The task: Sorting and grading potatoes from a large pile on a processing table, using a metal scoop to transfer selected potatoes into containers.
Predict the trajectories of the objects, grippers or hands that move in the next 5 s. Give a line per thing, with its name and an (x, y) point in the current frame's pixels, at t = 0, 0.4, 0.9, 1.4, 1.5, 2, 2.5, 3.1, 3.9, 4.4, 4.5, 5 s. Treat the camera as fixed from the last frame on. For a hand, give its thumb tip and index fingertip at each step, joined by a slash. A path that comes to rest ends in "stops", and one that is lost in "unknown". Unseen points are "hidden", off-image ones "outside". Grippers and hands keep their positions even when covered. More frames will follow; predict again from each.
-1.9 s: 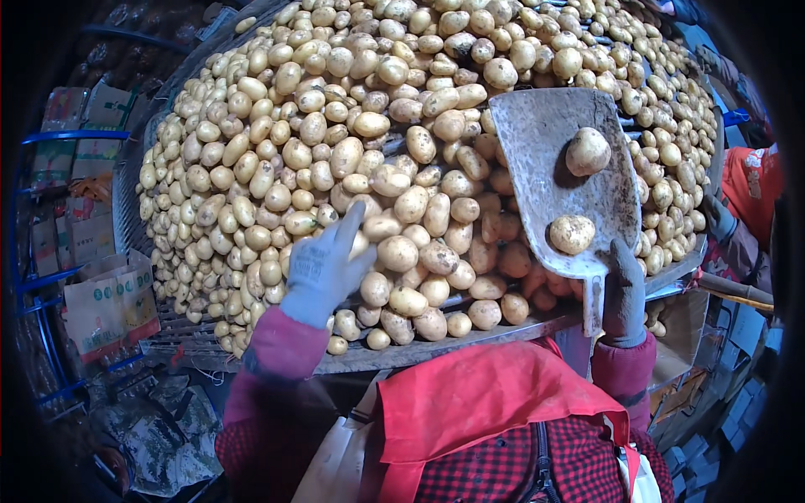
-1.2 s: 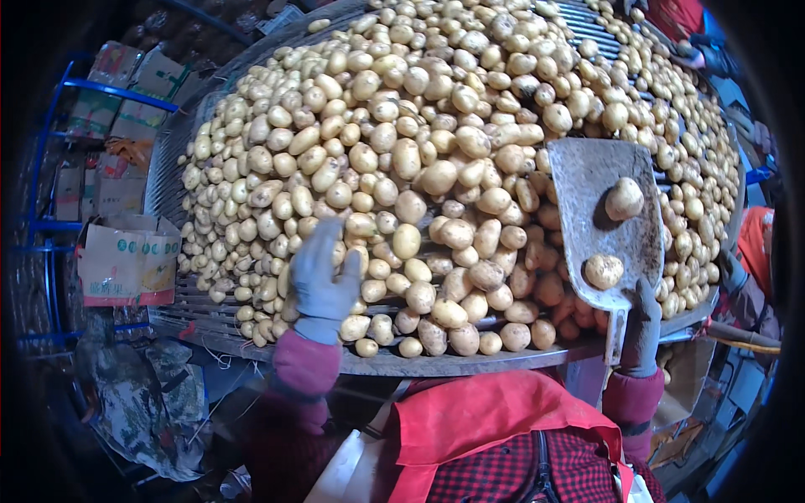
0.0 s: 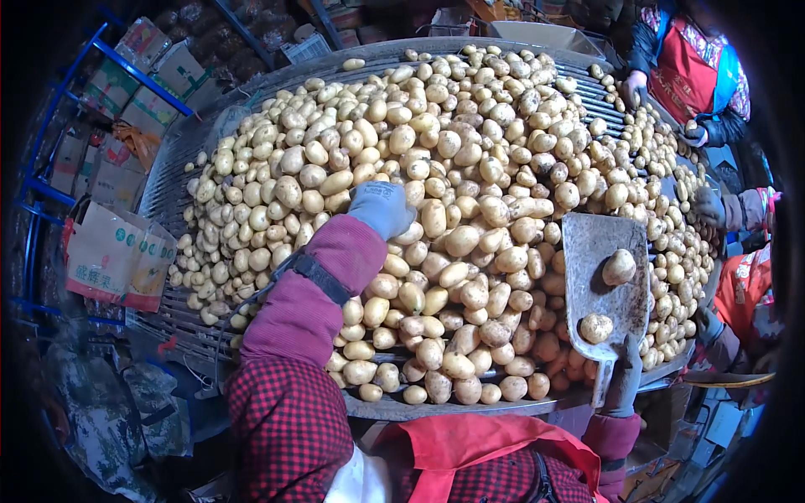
metal scoop: (606, 287) (604, 286) (610, 285) (611, 281) (611, 282) (601, 285) (602, 282) (597, 280) (578, 293) (585, 286) stops
large pale potato: (618, 268) (616, 265) (620, 266) (619, 264) (620, 264) (618, 266) (619, 266) (616, 265) (600, 289) (606, 278) (609, 277) (599, 284)
dirt-speckled oval potato: (595, 328) (594, 325) (597, 327) (598, 324) (598, 323) (592, 325) (587, 321) (578, 315) (561, 333) (568, 324) stops
long brown blemished potato: hidden hidden hidden hidden hidden hidden hidden hidden hidden (572, 171) (599, 222) (584, 309)
round tan potato: hidden hidden hidden hidden hidden hidden (366, 248) (490, 262) hidden hidden hidden hidden
left hand: (412, 212)/(394, 196) (421, 229)/(396, 219) (452, 276)/(443, 245) (358, 258)/(340, 230) (306, 253)/(282, 233) (300, 263)/(269, 240) (378, 259)/(370, 226) (490, 245)/(485, 213) (528, 117)/(519, 103) (585, 189)/(585, 164) (607, 231)/(610, 200) (485, 135)/(496, 117)
right hand: (633, 335)/(613, 332) (628, 338)/(612, 329) (634, 334)/(616, 329) (634, 332)/(615, 326) (634, 333)/(617, 325) (620, 373)/(612, 356) (594, 374)/(575, 361) (574, 365)/(546, 360) (550, 385)/(530, 373) (560, 377)/(532, 368) stops

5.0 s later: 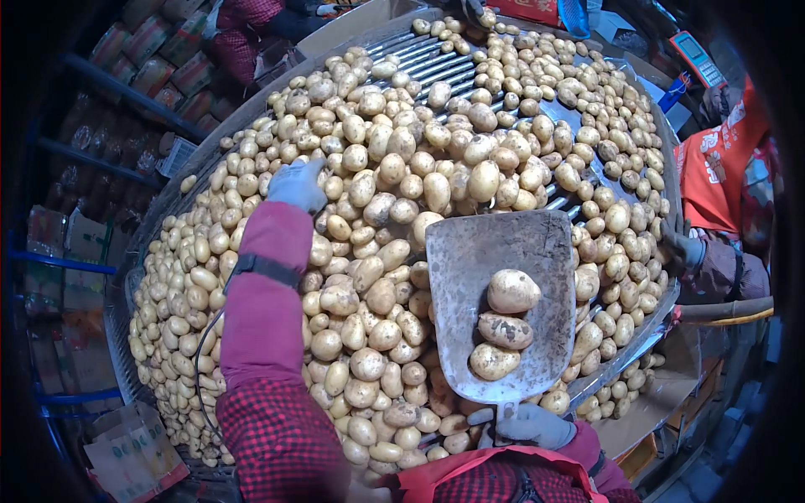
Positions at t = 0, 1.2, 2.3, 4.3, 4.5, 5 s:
metal scoop: (502, 306) (495, 295) (491, 295) (620, 500) outside (634, 443)
large pale potato: (513, 292) (505, 282) (504, 281) (620, 480) hidden hidden
dirt-speckled oval potato: (494, 361) (489, 351) (487, 351) (606, 498) hidden hidden
long brown blemished potato: (504, 331) (498, 319) (497, 320) (621, 490) hidden hidden
round pale potato: hidden (357, 265) (371, 297) hidden hidden hidden
left hand: (313, 196)/(319, 165) (364, 268)/(367, 234) (399, 288)/(390, 277) (357, 231)/(345, 205) (332, 230)/(319, 205) (367, 254)/(354, 225)
right hand: (498, 428)/(469, 420) (500, 414)/(471, 407) (496, 414)/(466, 406) outside outside (564, 490)/(547, 493)

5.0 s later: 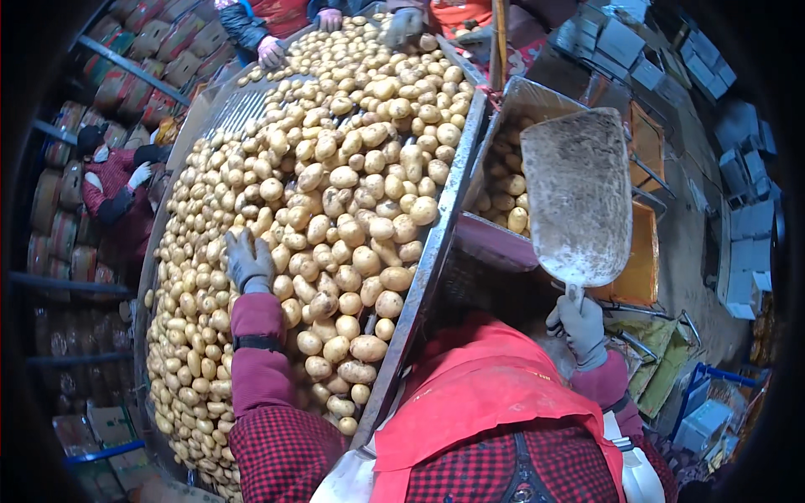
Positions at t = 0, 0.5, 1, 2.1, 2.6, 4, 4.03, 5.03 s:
metal scoop: (577, 197) (505, 161) (395, 130) (395, 126) (395, 121) (402, 124) (402, 125) (394, 138)
left hand: (261, 240)/(244, 230) (408, 281)/(415, 249) (298, 177)/(293, 147) (341, 303)/(349, 264) (341, 209)/(339, 194) (360, 216)/(370, 183) (359, 214)/(369, 181) (325, 251)/(332, 226)
right hand: (565, 294)/(554, 312) (513, 275)/(511, 291) (433, 246)/(437, 270) (434, 225)/(435, 255) (437, 224)/(436, 257) (434, 217)/(430, 252) (434, 217)/(430, 252) (429, 232)/(427, 262)

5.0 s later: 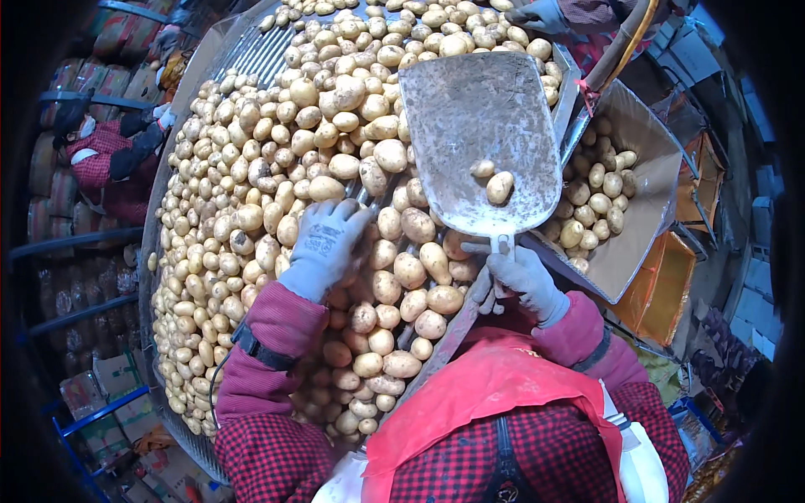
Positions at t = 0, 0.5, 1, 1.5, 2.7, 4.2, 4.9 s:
metal scoop: (482, 143) (481, 145) (483, 145) (481, 145) (395, 207) (395, 207) (387, 219)
small scarred potato: (482, 169) (483, 181) (484, 180) (483, 179) hidden (420, 251) (413, 249)
small oblong potato: (499, 187) (502, 190) (503, 191) (501, 190) hidden (438, 253) (432, 250)
smooth yellow-green potato: hidden hidden (425, 122) (485, 151) (443, 230) hidden hidden
left hand: (359, 243)/(370, 214) (366, 244)/(373, 224) (350, 178)/(333, 128) (333, 205)/(328, 178) (449, 260)/(430, 198) (400, 269)/(394, 225) (281, 229)/(235, 201)
right hand: (492, 257)/(481, 285) (493, 255)/(479, 288) (491, 256)/(478, 290) (491, 256)/(477, 288) (549, 256)/(534, 222) (532, 298)/(507, 289) (465, 291)/(470, 318)

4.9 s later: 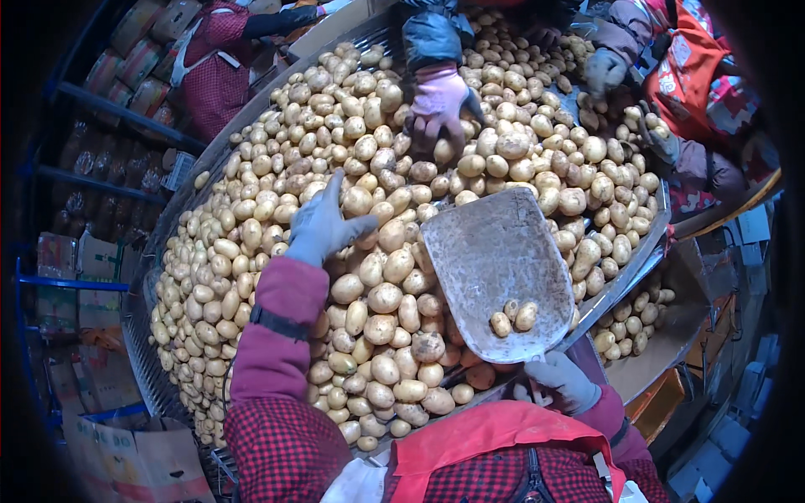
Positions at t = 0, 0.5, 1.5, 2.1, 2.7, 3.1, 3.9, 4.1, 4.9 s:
metal scoop: (499, 274) (554, 247) (553, 248) (551, 248) (554, 249) (551, 246) (547, 242) (554, 242) (547, 241)
small scarred potato: (512, 309) (563, 282) (560, 282) (559, 282) (561, 284) (559, 282) stops
small oblong potato: (526, 317) (575, 293) (572, 290) stops
small oval potato: (501, 324) (549, 296) (547, 296) (547, 296) (548, 298) (546, 295) stops
small brownish potato: hidden hidden hidden hidden hidden (516, 213) (587, 284) (586, 271) (572, 266)
small yellow oval potato: hidden hidden hidden hidden hidden hidden (396, 197) (476, 202) (548, 264)
left hand: (374, 227)/(336, 176) (406, 181)/(372, 139) (449, 261)/(441, 222) (415, 219)/(407, 185) (367, 174)/(372, 166) (457, 193)/(461, 154) (412, 204)/(411, 192) (489, 217)/(486, 166) (423, 165)/(434, 133)
right hand: (533, 359)/(524, 383) (562, 346)/(551, 337) (558, 345)/(550, 327) (561, 343)/(551, 327) (562, 345)/(553, 329) (561, 348)/(549, 337) (563, 340)/(549, 350) (568, 337)/(551, 340) (566, 340)/(551, 350)

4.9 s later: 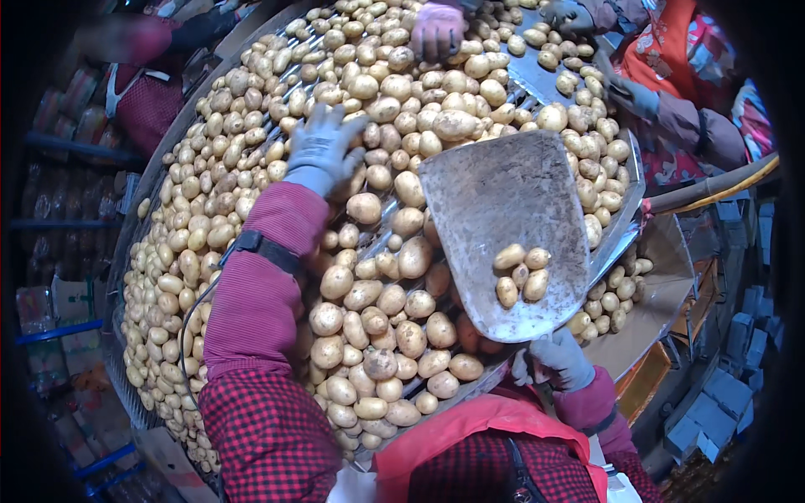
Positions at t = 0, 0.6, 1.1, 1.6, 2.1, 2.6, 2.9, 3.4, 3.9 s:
left hand: (359, 156)/(367, 119) (356, 246)/(354, 218) (403, 315)/(391, 289) (377, 266)/(373, 234) (369, 264)/(386, 223) (374, 259)/(380, 224) (373, 264)/(379, 224) (374, 255)/(372, 226) (385, 261)/(374, 234)
right hand: (534, 343)/(520, 351) (535, 342)/(526, 359) (537, 331)/(521, 354) (538, 329)/(523, 348) (535, 334)/(514, 349) (532, 332)/(512, 349) (525, 330)/(510, 349) (527, 324)/(507, 338) (528, 319)/(514, 334)

